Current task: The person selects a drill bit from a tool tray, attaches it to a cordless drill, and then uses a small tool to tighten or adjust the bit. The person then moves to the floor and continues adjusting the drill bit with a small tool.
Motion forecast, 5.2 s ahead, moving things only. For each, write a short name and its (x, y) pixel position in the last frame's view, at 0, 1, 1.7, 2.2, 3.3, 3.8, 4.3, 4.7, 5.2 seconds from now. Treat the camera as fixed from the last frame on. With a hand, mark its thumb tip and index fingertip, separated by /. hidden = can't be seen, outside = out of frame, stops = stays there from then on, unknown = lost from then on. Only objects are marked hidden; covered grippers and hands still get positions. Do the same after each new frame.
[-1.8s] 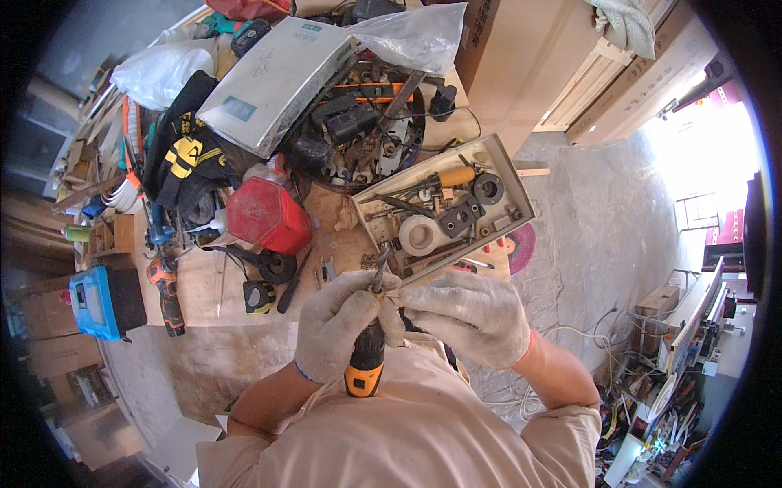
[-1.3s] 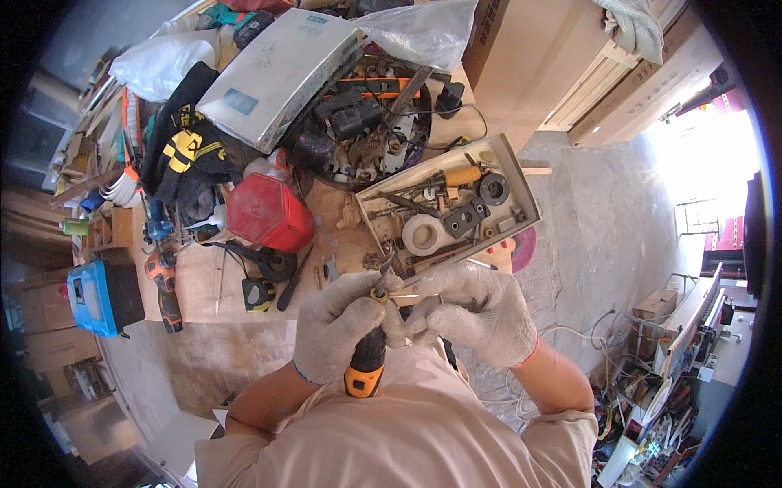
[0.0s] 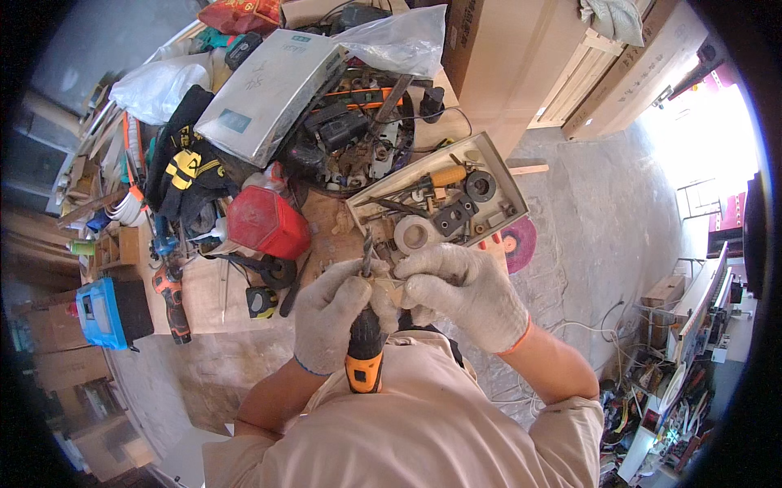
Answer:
orange and black cordless drill: (364, 354) (366, 349) (382, 337) (388, 336) (364, 316) (386, 306) stops
steel drill bit: (368, 256) (371, 244) (394, 290) (391, 290) (398, 306) (378, 248) (354, 230) (359, 240) (381, 242)
brass stop collar: (365, 276) (369, 267) (391, 305) (389, 303) (392, 310) (374, 268) (352, 224) (361, 243) (381, 243)
small metal hex key: (389, 278) (390, 272) (412, 301) (410, 308) (409, 312) (427, 280) (466, 266) hidden hidden
left hand: (360, 277)/(380, 267) (363, 266)/(380, 265) (397, 315)/(397, 300) (392, 316)/(396, 290) (389, 325)/(401, 300) (370, 277)/(388, 251) (346, 236)/(373, 217) (363, 251)/(384, 231) (373, 251)/(400, 228)
right hand: (412, 285)/(399, 275) (417, 284)/(408, 275) (430, 307)/(429, 297) (419, 322)/(418, 303) (418, 319)/(418, 309) (433, 294)/(432, 279) (427, 266)/(415, 250) (398, 284)/(410, 265) (406, 278)/(409, 269)

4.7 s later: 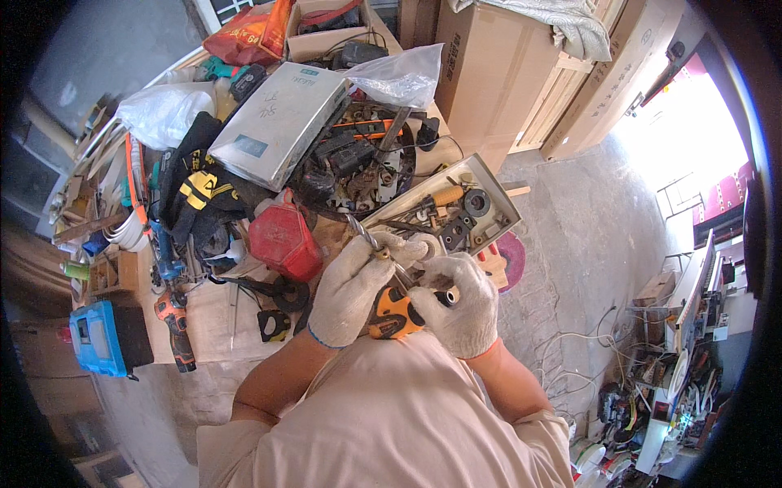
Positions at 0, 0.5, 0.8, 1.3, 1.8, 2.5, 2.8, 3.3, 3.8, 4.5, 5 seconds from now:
steel drill bit: (380, 251) (400, 252) (397, 253) (402, 255) (432, 243) (427, 270) (436, 276) (462, 297) (465, 346) (426, 396) (463, 421)
brass stop collar: (382, 254) (400, 252) (391, 248) (376, 234) (363, 248) (388, 248) (404, 256) (459, 294) (466, 342) (425, 394) (462, 421)
small metal hex key: hidden hidden hidden hidden hidden (474, 269) (480, 276) (492, 304) (488, 351) hidden hidden
left hand: (385, 260)/(402, 241) (395, 259)/(416, 239) (384, 253)/(409, 231) (366, 239)/(401, 222) (353, 252)/(370, 238) (378, 253)/(398, 239) (394, 259)/(414, 246) (452, 301)/(466, 281) (460, 346)/(470, 332) (423, 395)/(428, 389) (459, 423)/(462, 416)
right hand: (416, 290)/(426, 271) (424, 284)/(427, 275) (423, 285)/(427, 274) (418, 273)/(420, 264) (472, 265)/(463, 256) (463, 292)/(457, 281) (460, 300)/(459, 286) (483, 324)/(480, 317) (481, 374)/(479, 366) (460, 412)/(455, 407) (505, 403)/(501, 400)

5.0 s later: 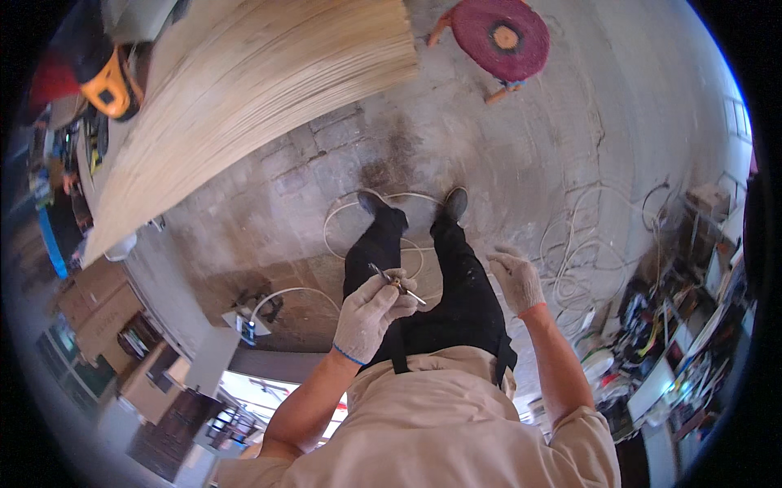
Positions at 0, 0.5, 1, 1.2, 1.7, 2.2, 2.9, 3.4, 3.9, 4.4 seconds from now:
steel drill bit: (397, 284) (376, 253) (420, 209) (437, 209) (432, 207) (443, 207) (447, 206) (447, 208) (447, 206) (442, 210)
brass stop collar: (396, 283) (374, 251) (418, 209) (430, 206) (430, 206) (445, 208) (446, 208) (447, 210) (447, 208) hidden
left hand: (388, 287)/(399, 274) (369, 255)/(376, 244) (415, 212)/(419, 205) (427, 208)/(431, 202) (430, 207)/(433, 204) (446, 208)/(447, 208) (449, 210)/(446, 205) (448, 212)/(445, 209) stops
right hand: (492, 263)/(488, 255) (474, 245)/(470, 241) (465, 204)/(464, 203) (462, 210)/(461, 209) (459, 205)/(457, 204) (449, 226)/(444, 235) (450, 234)/(449, 244) (448, 228)/(446, 239) (451, 231)/(448, 241) (442, 233)/(440, 242)

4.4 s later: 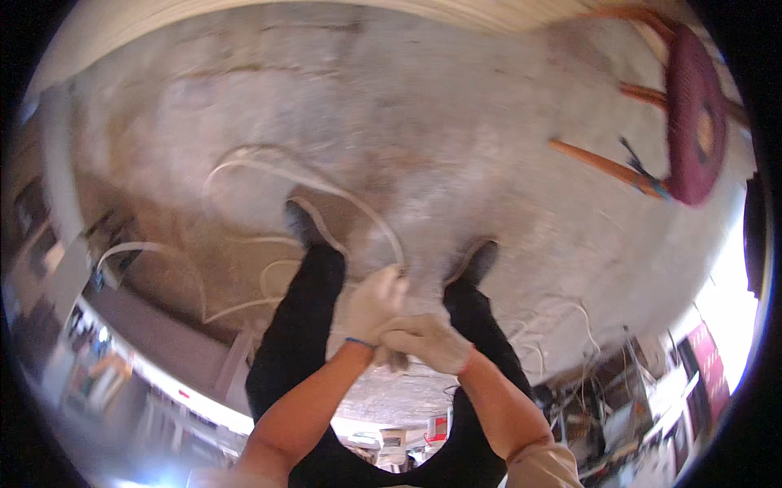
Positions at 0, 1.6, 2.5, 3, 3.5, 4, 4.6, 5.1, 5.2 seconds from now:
steel drill bit: (402, 271) (424, 273) (449, 285) (449, 288) (474, 296) (469, 296) (465, 296) stops
wooden stool with maroon knitted seat: (695, 120) (695, 120) (695, 120) (679, 187) (685, 190) (691, 192) (739, 172) (726, 172) (728, 171)
left hand: (405, 283)/(400, 269) (422, 285)/(420, 280) (449, 294)/(445, 288) (450, 299)/(444, 292) (471, 304)/(469, 297) (477, 305)/(475, 299) (465, 299)/(459, 294) stops
right hand: (388, 338)/(374, 343) (449, 328)/(440, 315) (617, 281)/(616, 259) (733, 223)/(716, 203) unknown

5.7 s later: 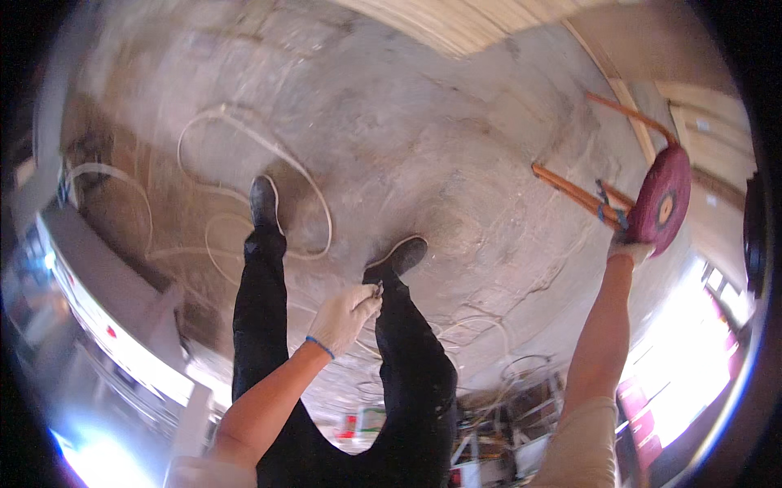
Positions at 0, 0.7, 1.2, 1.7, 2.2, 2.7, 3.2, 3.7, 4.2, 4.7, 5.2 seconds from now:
steel drill bit: (378, 289) (342, 328) (292, 329) (290, 322) (298, 317) (310, 316) (312, 314) stops
brass stop collar: hidden hidden (295, 330) (298, 325) (301, 320) (313, 322) (315, 320) hidden hidden hidden hidden
small metal hex key: hidden hidden (298, 352) hidden hidden hidden (325, 322) (332, 316) hidden hidden hidden
left hand: (377, 301)/(377, 298) (340, 337)/(347, 332) (294, 336)/(299, 325) (293, 330)/(298, 321) (301, 327)/(306, 317) (311, 327)/(317, 317) (313, 325)/(321, 318) stops
right hand: (656, 238)/(647, 217) (326, 359)/(322, 352) (298, 358)/(288, 338) (310, 332)/(300, 325) (312, 327)/(304, 322) (326, 325)/(318, 318) (331, 318)/(325, 310) (334, 317)/(338, 317) (338, 313)/(339, 314) (340, 310)/(338, 314) (343, 307)/(341, 311)

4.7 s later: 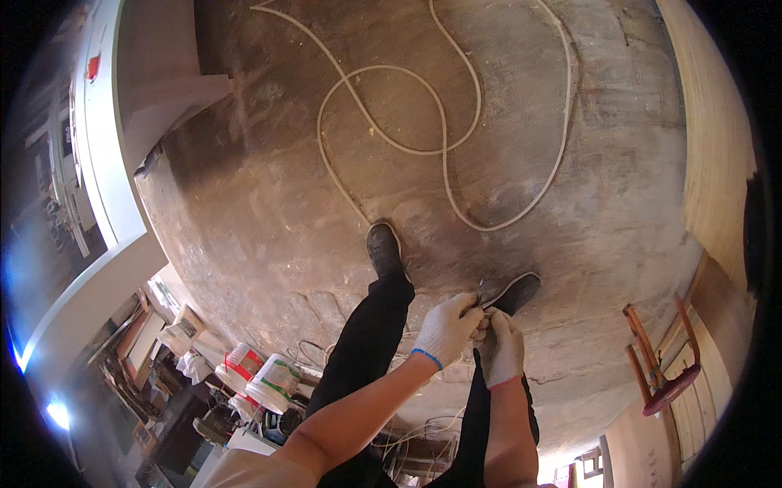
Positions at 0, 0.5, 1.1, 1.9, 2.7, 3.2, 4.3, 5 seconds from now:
steel drill bit: (480, 296) (479, 294) (479, 307) (477, 323) (484, 321) (492, 320) (488, 316) (372, 202)
left hand: (481, 309)/(479, 310) (482, 309)/(479, 304) (475, 313)/(472, 303) (478, 332)/(478, 323) (479, 330)/(473, 322) (484, 334)/(480, 323) (480, 324)/(479, 314) (367, 208)/(371, 200)
right hand: (498, 313)/(485, 312) (502, 311)/(490, 311) (502, 312)/(494, 302) (490, 318)/(481, 319) (494, 323)/(483, 325) (493, 320)/(485, 325) (491, 320)/(481, 323) (495, 259)/(497, 257)

